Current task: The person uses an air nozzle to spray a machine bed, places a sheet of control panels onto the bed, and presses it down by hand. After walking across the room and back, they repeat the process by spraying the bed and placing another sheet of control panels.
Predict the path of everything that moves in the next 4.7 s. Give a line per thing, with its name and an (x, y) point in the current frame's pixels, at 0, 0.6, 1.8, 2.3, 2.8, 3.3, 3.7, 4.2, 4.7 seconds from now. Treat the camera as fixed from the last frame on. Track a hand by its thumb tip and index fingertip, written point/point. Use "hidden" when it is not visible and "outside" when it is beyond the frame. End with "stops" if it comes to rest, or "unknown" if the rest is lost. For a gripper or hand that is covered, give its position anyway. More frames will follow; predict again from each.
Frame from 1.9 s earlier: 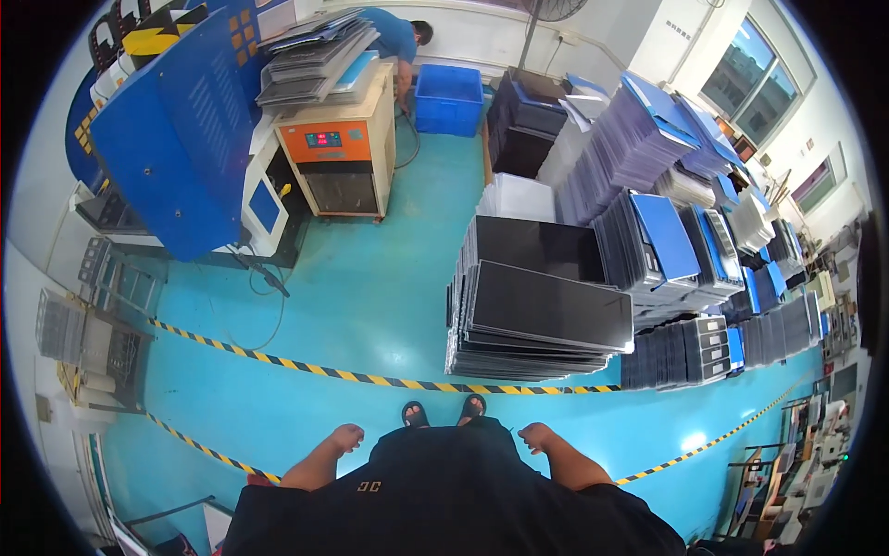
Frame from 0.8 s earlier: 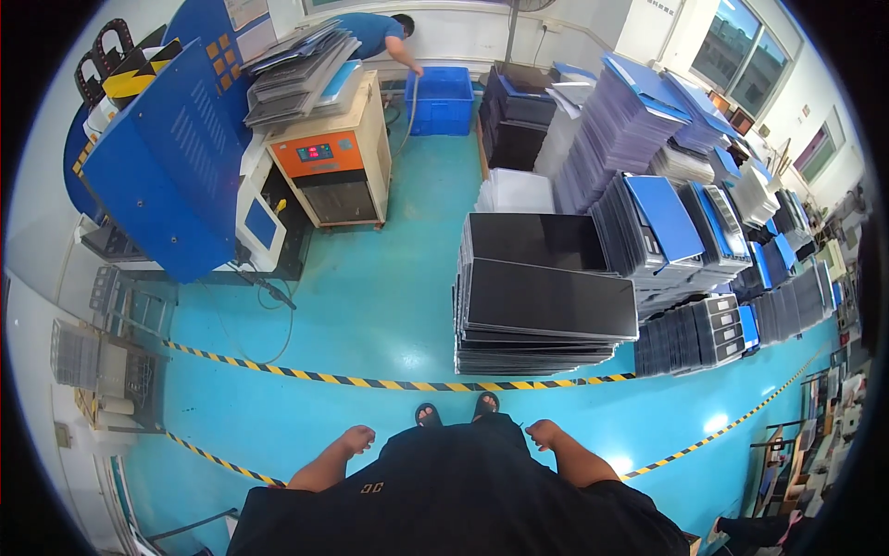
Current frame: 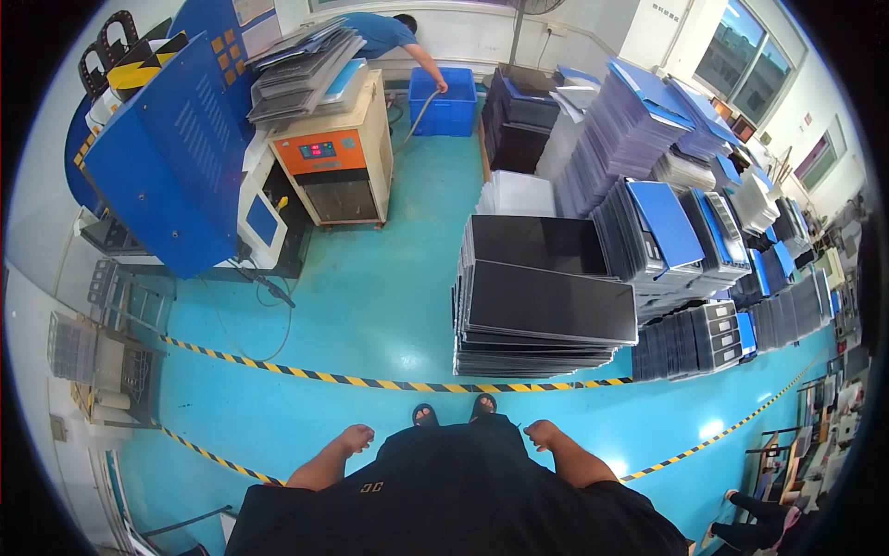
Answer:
left hand: (372, 433)/(376, 434) (376, 432)/(379, 435) (507, 436)/(498, 438) (588, 407)/(582, 408) (690, 404)/(687, 405) (718, 437)/(712, 437) (746, 405)/(743, 404) (771, 406)/(767, 405) (775, 401)/(772, 401)
right hand: (524, 428)/(527, 435) (530, 427)/(532, 433) (598, 501)/(595, 505) (628, 512)/(618, 516) (623, 532)/(611, 536) (681, 527)/(673, 527) (707, 501)/(700, 506) (726, 498)/(725, 498) (775, 462)/(773, 462)

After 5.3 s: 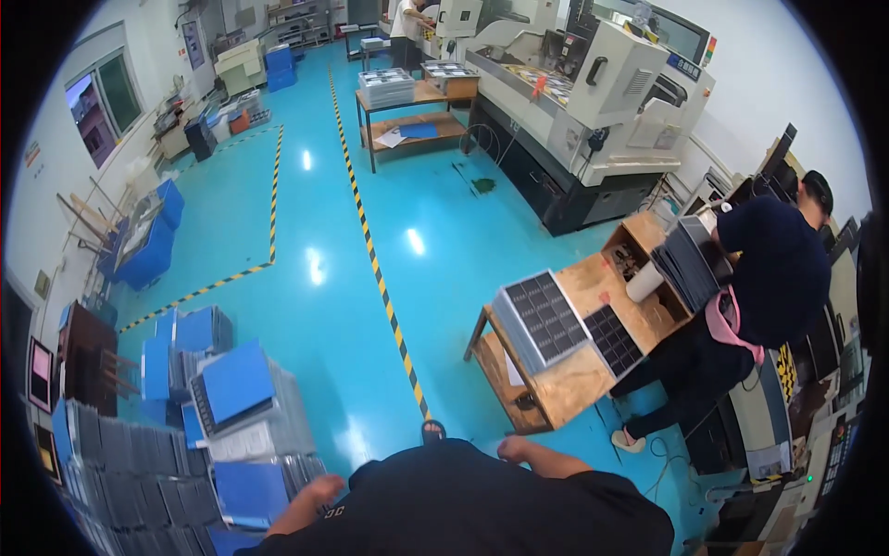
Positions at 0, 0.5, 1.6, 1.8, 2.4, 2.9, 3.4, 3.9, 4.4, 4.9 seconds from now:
orange air nozzle gun: (539, 86) (539, 86) (539, 86) (541, 86) (465, 39) (476, 47) (489, 24) (499, 30) (530, 53) (535, 69)
left hand: (344, 484)/(345, 485) (324, 347)/(326, 353) (367, 153)/(365, 157) (396, 105)/(395, 109) (425, 87)/(418, 93) (423, 86)/(422, 89) (423, 85)/(424, 90) (417, 81)/(413, 79) (467, 74)/(469, 73) (482, 62)/(480, 71)
right hand: (499, 454)/(502, 457) (456, 319)/(461, 322) (528, 121)/(541, 128) (551, 113)/(566, 116) (468, 61)/(475, 65) (472, 65)/(479, 70) (504, 46)/(510, 47) (516, 50)/(523, 50) (540, 76)/(547, 77) (546, 95)/(555, 100)

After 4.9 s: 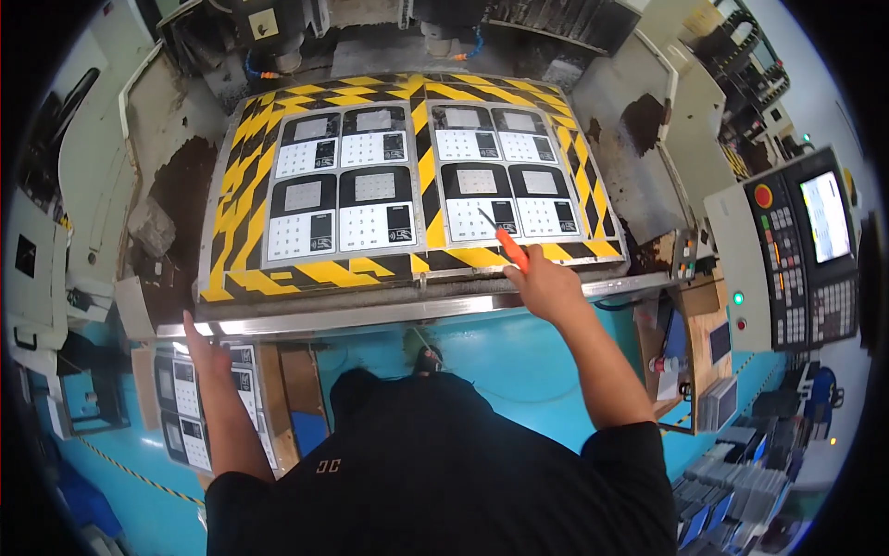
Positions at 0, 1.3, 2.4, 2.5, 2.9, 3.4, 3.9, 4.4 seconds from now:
orange air nozzle gun: (513, 250) (581, 256) (351, 167) (397, 181) (378, 147) (413, 155) (605, 240) (620, 245)
left hand: (187, 311)/(202, 314) (197, 311)/(189, 333) (210, 319)/(193, 329) (210, 322)/(194, 333) (208, 321)/(189, 331) (209, 319)/(193, 332) (201, 317)/(194, 322) (199, 317)/(197, 329)
right hand: (550, 260)/(572, 246) (577, 277)/(595, 271) (357, 189)/(375, 179) (405, 203)/(422, 192) (379, 166)/(395, 162) (417, 176)/(433, 169) (594, 259)/(606, 258) (618, 266)/(625, 261)

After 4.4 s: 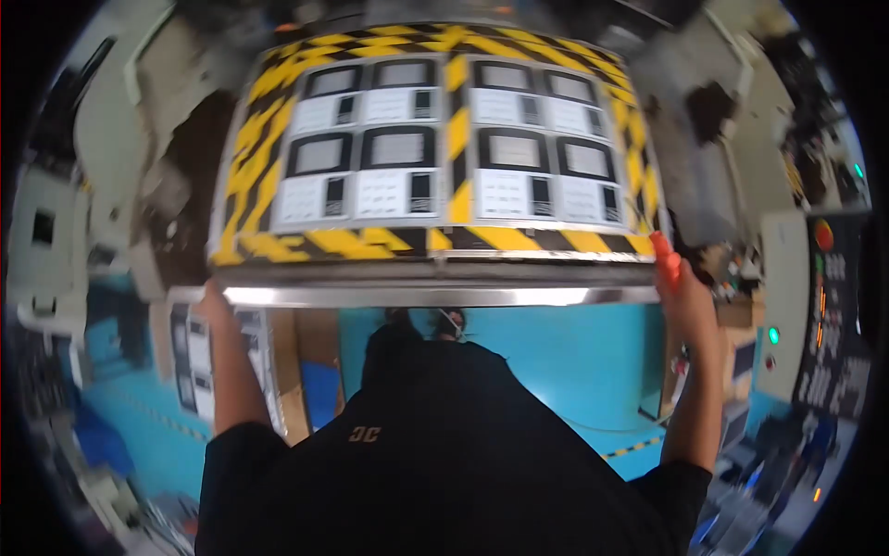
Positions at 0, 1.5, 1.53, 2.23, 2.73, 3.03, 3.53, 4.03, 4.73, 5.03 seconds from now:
orange air nozzle gun: (667, 260) (657, 291) (657, 291) (657, 291) (657, 291) (657, 291) (657, 291) (683, 239) (307, 446) (326, 525)
sheet of four control panels: (361, 133) (361, 133) (361, 133) (359, 134) (338, 143) (375, 137) (298, 211) (204, 545) hidden hidden
sheet of four control panels: (545, 138) (545, 138) (545, 138) (548, 138) (452, 89) (368, 134) (318, 190) (205, 508) (268, 506) (250, 502)
left hand: (212, 277)/(211, 286) (278, 206)/(271, 218) (279, 204)/(273, 216) (277, 196)/(279, 201) (275, 171)/(298, 178) (293, 173)/(310, 175) (227, 264)/(225, 239) outside (314, 542)/(313, 538) (289, 528)/(282, 528)
right hand: (659, 277)/(668, 270) (618, 194)/(631, 203) (620, 195)/(632, 205) (620, 188)/(630, 202) (597, 153)/(594, 139) (458, 181)/(458, 178) (509, 211)/(504, 200) (647, 258)/(650, 268) (365, 426)/(339, 404) (366, 509)/(365, 490)

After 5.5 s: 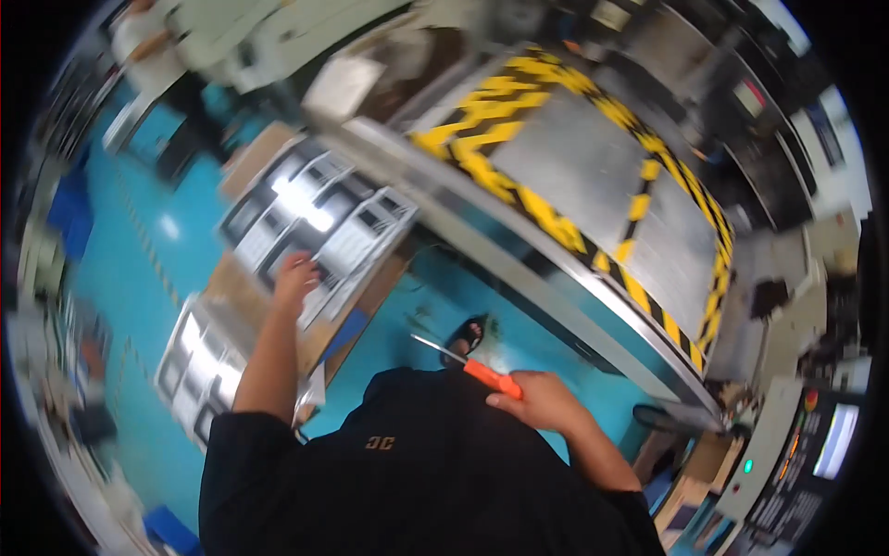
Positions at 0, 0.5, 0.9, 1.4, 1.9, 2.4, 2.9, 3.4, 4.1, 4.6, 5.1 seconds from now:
orange air nozzle gun: (492, 378) (687, 192) (608, 132) (590, 224) (654, 321) (671, 355) (732, 378) (641, 302) (692, 377) (676, 281) (656, 211)
left hand: (308, 270)/(306, 255) (352, 289)/(317, 242) (354, 295)/(315, 247) (356, 296)/(317, 248) (347, 298)/(312, 246) (335, 294)/(306, 243) (329, 290)/(301, 242) (338, 292)/(310, 244) (327, 288)/(305, 241) (334, 292)/(308, 243) (340, 291)/(311, 244)
right hand: (507, 391)/(522, 379) (662, 202)/(662, 218) (583, 152)/(584, 163) (582, 265)/(596, 263) (654, 341)/(670, 346) (667, 374)/(677, 384) (718, 375)/(716, 392) (635, 335)/(651, 340) (687, 393)/(695, 401) (649, 300)/(659, 313) (649, 224)/(650, 238)

